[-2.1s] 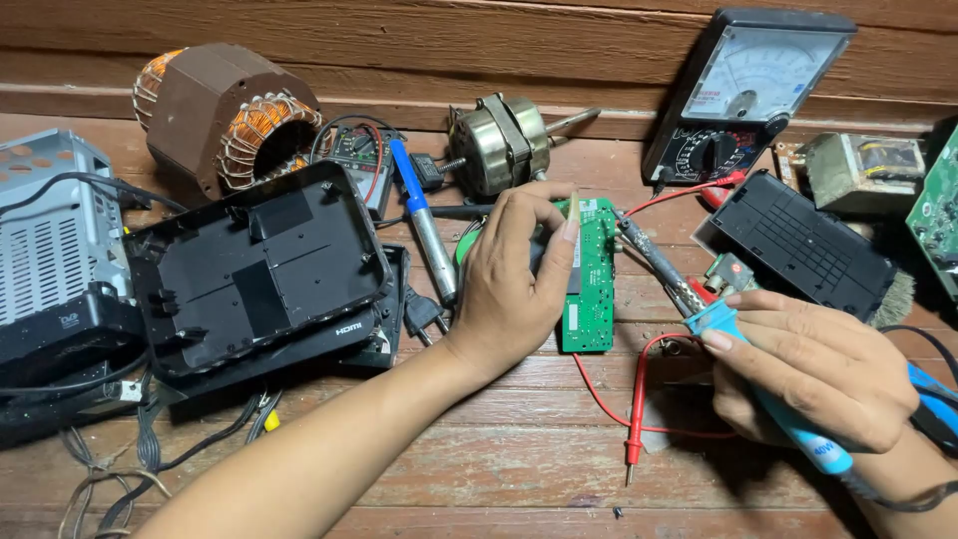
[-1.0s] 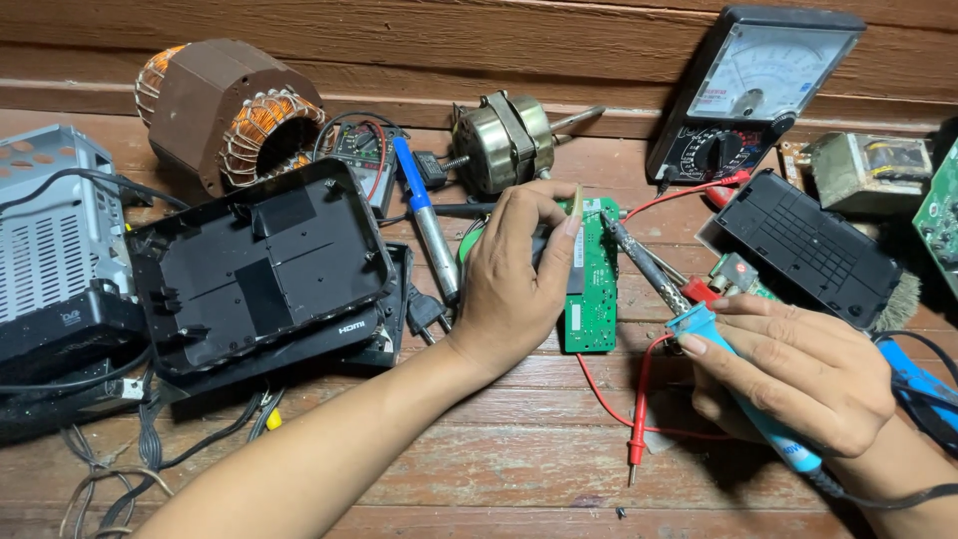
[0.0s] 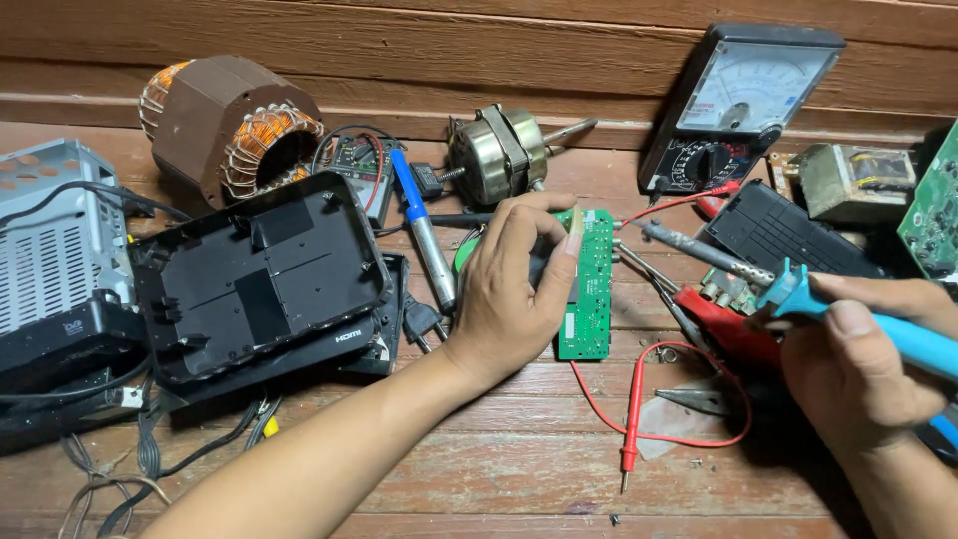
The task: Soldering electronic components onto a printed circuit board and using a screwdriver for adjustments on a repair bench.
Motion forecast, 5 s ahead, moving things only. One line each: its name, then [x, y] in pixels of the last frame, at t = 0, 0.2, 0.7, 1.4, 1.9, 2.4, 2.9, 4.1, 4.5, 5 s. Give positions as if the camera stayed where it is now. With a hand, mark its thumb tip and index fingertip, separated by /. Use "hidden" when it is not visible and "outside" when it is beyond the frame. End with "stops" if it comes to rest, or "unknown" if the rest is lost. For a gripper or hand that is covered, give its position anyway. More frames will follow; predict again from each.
blue soldering iron: [796, 296] [788, 281] [776, 279] [779, 283] [766, 283] [756, 286] [756, 289] [769, 292] [775, 294] [815, 264]
right hand: [845, 313]/[834, 284] [834, 284]/[804, 268] [818, 282]/[788, 262] [822, 288]/[791, 266] [807, 289]/[779, 266] [794, 289]/[774, 275] [792, 294]/[776, 278] [805, 299]/[786, 279] [815, 303]/[792, 281] [876, 259]/[826, 253]

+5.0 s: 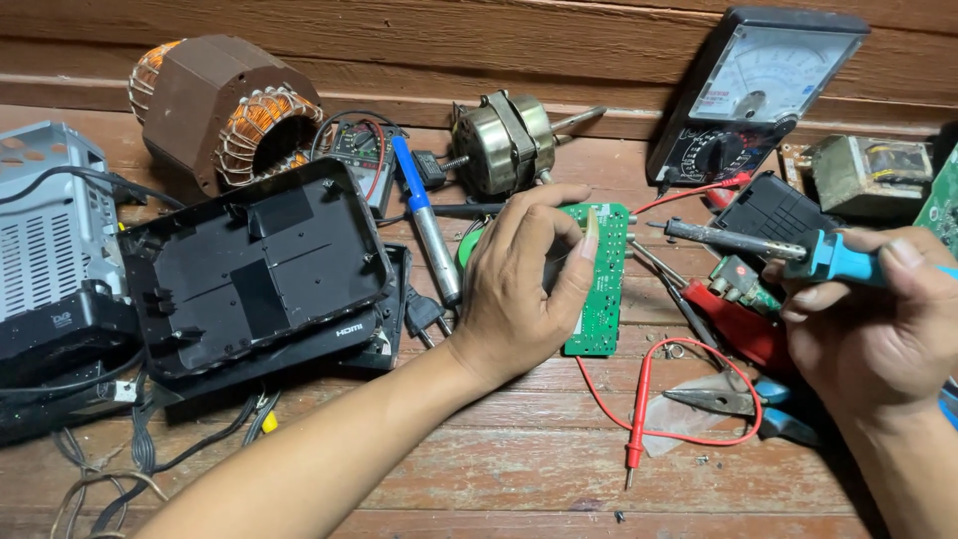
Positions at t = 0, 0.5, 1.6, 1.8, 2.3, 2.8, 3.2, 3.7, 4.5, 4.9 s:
blue soldering iron: [831, 259] [829, 250] [800, 285] [802, 283] [801, 280] [788, 279] [786, 278] [783, 277] [790, 264] [801, 271]
right hand: [895, 254]/[843, 248] [897, 236]/[852, 232] [835, 298]/[818, 271] [839, 294]/[816, 269] [839, 288]/[814, 267] [830, 287]/[810, 267] [825, 284]/[801, 261] [820, 284]/[800, 263] [827, 269]/[800, 251] [838, 281]/[810, 254]

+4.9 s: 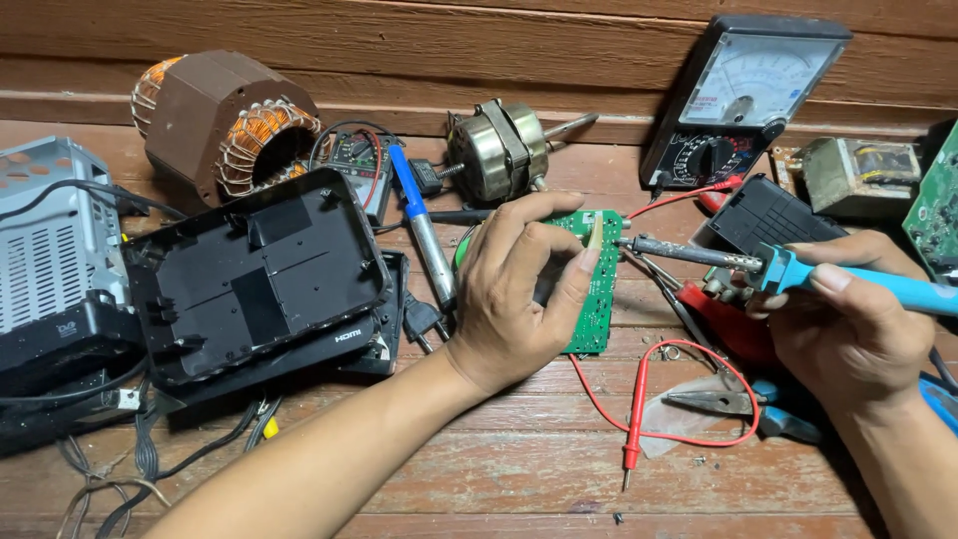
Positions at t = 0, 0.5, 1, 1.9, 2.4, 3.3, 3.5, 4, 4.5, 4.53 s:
blue soldering iron: [790, 273] [801, 273] [791, 277] [712, 225] [665, 249] [680, 265] [688, 261] [693, 253] [749, 271] [760, 270]
small green circuit board: [597, 281] [597, 282] [597, 282] [575, 281] [585, 301] [596, 299] [600, 294] stops
left hand: [584, 251]/[572, 251] [585, 253]/[572, 251] [586, 252]/[572, 249] [567, 246]/[563, 243] [596, 275]/[581, 273] [607, 286]/[587, 282] [608, 283]/[588, 280] [604, 276]/[588, 277] [592, 254]/[572, 261] [589, 254]/[571, 259]
right hand: [827, 282]/[799, 256] [841, 285]/[811, 255] [829, 289]/[808, 259] [682, 304]/[669, 263] [624, 284]/[616, 287] [654, 297]/[631, 305] [657, 296]/[641, 302] [667, 289]/[648, 294] [712, 318]/[725, 283] [738, 315]/[747, 270]

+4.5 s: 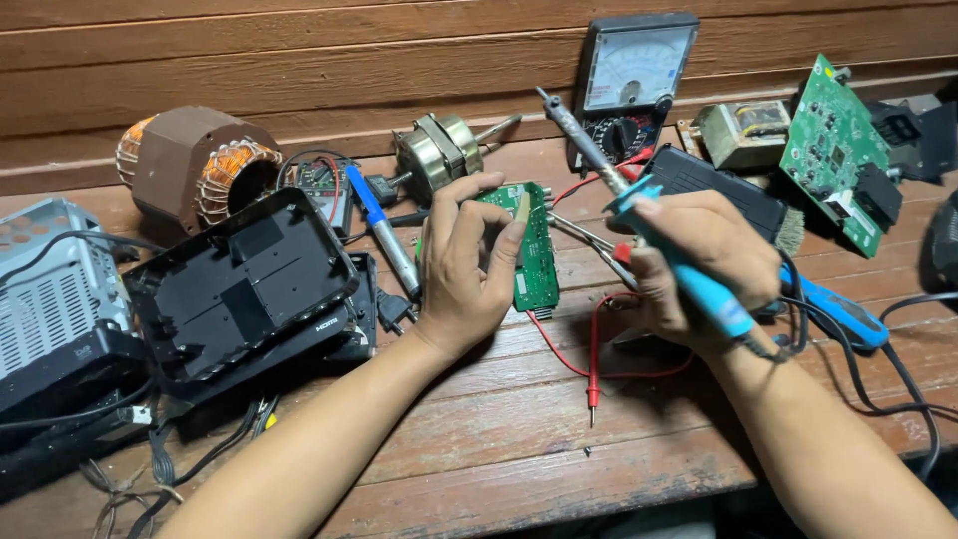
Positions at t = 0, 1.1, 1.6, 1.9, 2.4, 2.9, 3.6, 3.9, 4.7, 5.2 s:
blue soldering iron: [641, 207] [700, 204] [693, 206] [692, 206] [663, 187] [594, 224] [609, 212] [704, 185] [696, 203] [689, 207]
left hand: [516, 221]/[505, 229] [504, 226]/[497, 227] [504, 224]/[497, 227] [504, 227]/[497, 230] [514, 220]/[507, 226] [530, 243]/[526, 244] [522, 235]/[516, 235] [508, 226]/[504, 228] stops
right hand: [633, 245]/[632, 209] [739, 196]/[706, 190] [728, 199]/[696, 190] [730, 199]/[698, 191] [660, 243]/[645, 217] [583, 264]/[578, 256] [577, 258]/[592, 241] [741, 201]/[720, 181] [736, 186]/[711, 195] [730, 193]/[702, 197]

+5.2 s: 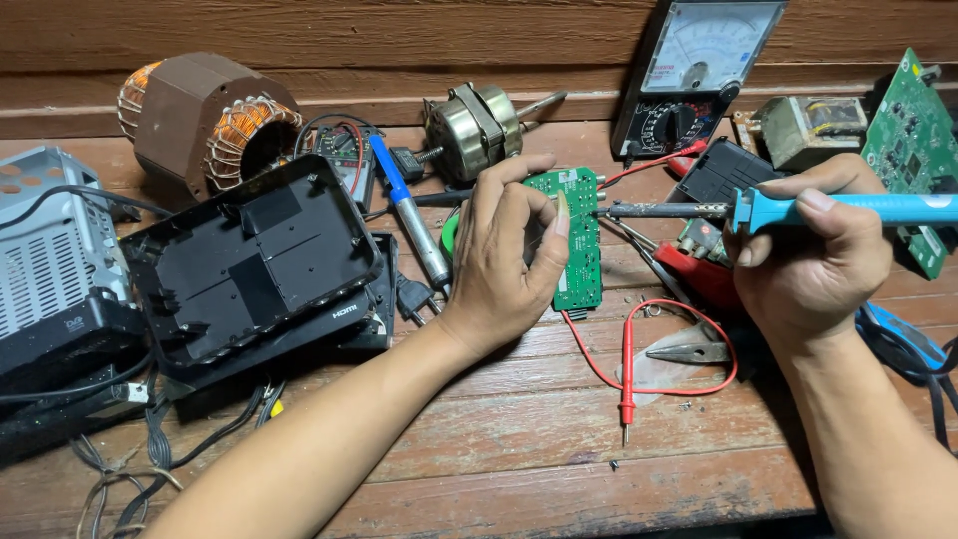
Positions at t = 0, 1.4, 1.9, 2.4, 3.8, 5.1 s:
right hand: [813, 200]/[775, 201] [802, 209]/[771, 206] [801, 212]/[769, 206] [817, 211]/[783, 206] [811, 217]/[774, 207] [789, 223]/[769, 214]

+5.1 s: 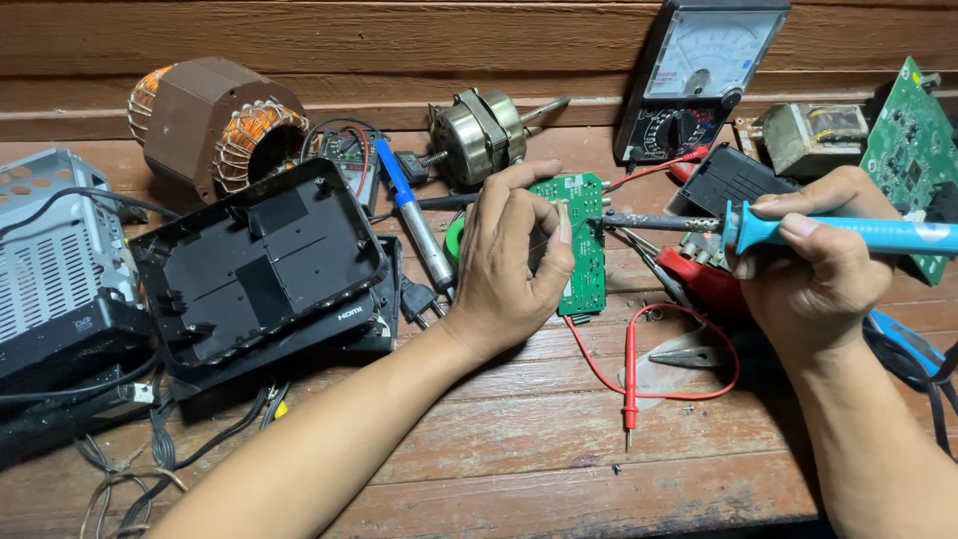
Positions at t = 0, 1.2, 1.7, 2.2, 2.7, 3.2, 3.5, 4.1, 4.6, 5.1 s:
blue soldering iron: [751, 229] [749, 228] [749, 227] [754, 225] [768, 230] [777, 244] [784, 233] [772, 219] [743, 199] [647, 219]
small green circuit board: [578, 244] [577, 243] [577, 244] [577, 244] [569, 238] [576, 241] [576, 238] [578, 239] [562, 247] [545, 265]
left hand: [560, 230]/[551, 231] [559, 229]/[550, 234] [561, 232]/[552, 233] [557, 225]/[548, 232] [542, 214]/[537, 224] [554, 233]/[544, 234] [554, 224]/[546, 227] [562, 226]/[551, 231] [516, 204]/[520, 213] [495, 195]/[500, 215]
right hand: [792, 229]/[772, 220] [793, 229]/[770, 219] [796, 229]/[770, 219] [803, 226]/[772, 215] [820, 240]/[785, 220] [830, 251]/[794, 230] [843, 241]/[801, 222] [827, 212]/[786, 207] [750, 270]/[717, 223] [596, 295]/[618, 267]

